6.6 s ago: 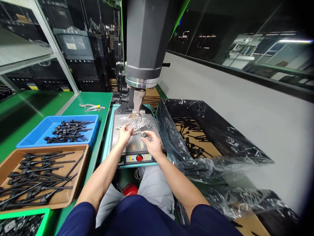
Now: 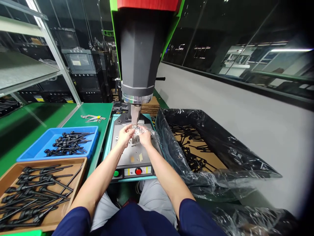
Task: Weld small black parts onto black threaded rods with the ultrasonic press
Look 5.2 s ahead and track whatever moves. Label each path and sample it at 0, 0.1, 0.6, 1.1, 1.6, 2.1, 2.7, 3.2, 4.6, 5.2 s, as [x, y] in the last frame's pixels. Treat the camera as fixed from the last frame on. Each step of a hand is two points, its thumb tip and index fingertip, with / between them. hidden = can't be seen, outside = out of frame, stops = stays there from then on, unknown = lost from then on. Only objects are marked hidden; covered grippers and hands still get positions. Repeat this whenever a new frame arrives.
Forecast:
left hand: [136, 129]/[133, 125] [136, 129]/[132, 124] [135, 131]/[132, 126] [134, 136]/[127, 128] [132, 139]/[126, 132] [128, 142]/[124, 139] [115, 158]/[111, 154] [127, 125]/[126, 126] [115, 171]/[109, 164] [115, 172]/[110, 164]
right hand: [137, 131]/[137, 127] [135, 129]/[136, 126] [134, 127]/[134, 126] [137, 134]/[139, 128] [139, 147]/[140, 138] [146, 154]/[146, 150] [165, 164]/[165, 161] [159, 164]/[159, 160] [161, 170]/[167, 162] [161, 170]/[166, 162]

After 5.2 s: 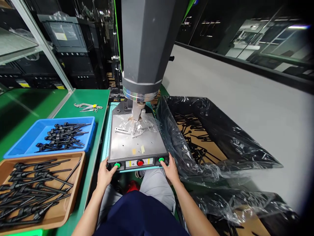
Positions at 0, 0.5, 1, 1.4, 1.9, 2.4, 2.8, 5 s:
black threaded rod: hidden hidden hidden [137, 120] [138, 137] [137, 151] [123, 151] hidden
small black cap: hidden hidden hidden [137, 118] [142, 135] [142, 142] [125, 139] hidden
left hand: [116, 165]/[110, 157] [120, 145]/[117, 141] [131, 131]/[129, 134] [131, 127]/[129, 129] [131, 130]/[129, 132] [132, 162]/[132, 157] [126, 165]/[125, 165] unknown
right hand: [162, 161]/[168, 152] [166, 154]/[168, 150] [141, 135]/[138, 130] [136, 120]/[136, 114] [139, 137]/[140, 133] [142, 144]/[140, 139] [123, 154]/[122, 148] unknown

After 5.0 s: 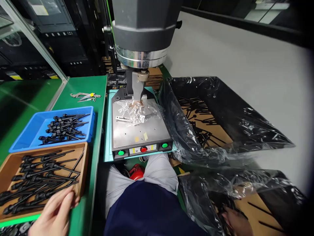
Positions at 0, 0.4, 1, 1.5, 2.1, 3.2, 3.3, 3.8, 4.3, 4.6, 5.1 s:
black threaded rod: hidden [250, 199] [138, 156] [140, 150] [152, 147] [139, 104] stops
small black cap: hidden [126, 150] [136, 152] [139, 148] [147, 134] [139, 102] [138, 102] stops

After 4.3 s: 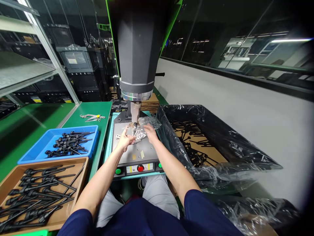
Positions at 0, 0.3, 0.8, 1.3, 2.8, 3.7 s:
clear plastic film: [139, 132] [140, 134] [139, 135] [139, 135] [141, 133] [136, 126]
left hand: [137, 136]/[127, 126] [137, 136]/[127, 129] [116, 164]/[106, 156] [117, 169]/[111, 162] [135, 136]/[132, 136] [132, 128]/[128, 124]
right hand: [144, 129]/[142, 128] [145, 138]/[143, 137] [162, 160]/[165, 153] [162, 164]/[167, 156] [156, 154]/[154, 152] [138, 124]/[137, 121]

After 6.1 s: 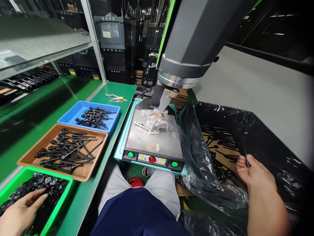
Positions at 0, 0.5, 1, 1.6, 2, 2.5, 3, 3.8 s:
black threaded rod: [246, 159] [147, 158] [145, 158] [154, 150] [157, 143] [162, 123] [159, 115] [160, 114]
small black cap: hidden [134, 153] [138, 155] [153, 147] [157, 138] [162, 121] [159, 113] [160, 112]
right hand: [240, 147]/[247, 156] [157, 163]/[153, 160] [153, 162]/[149, 161] [156, 150]/[151, 144] [157, 140]/[156, 135] [161, 122]/[162, 118] [158, 114]/[159, 111] [158, 112]/[158, 112]

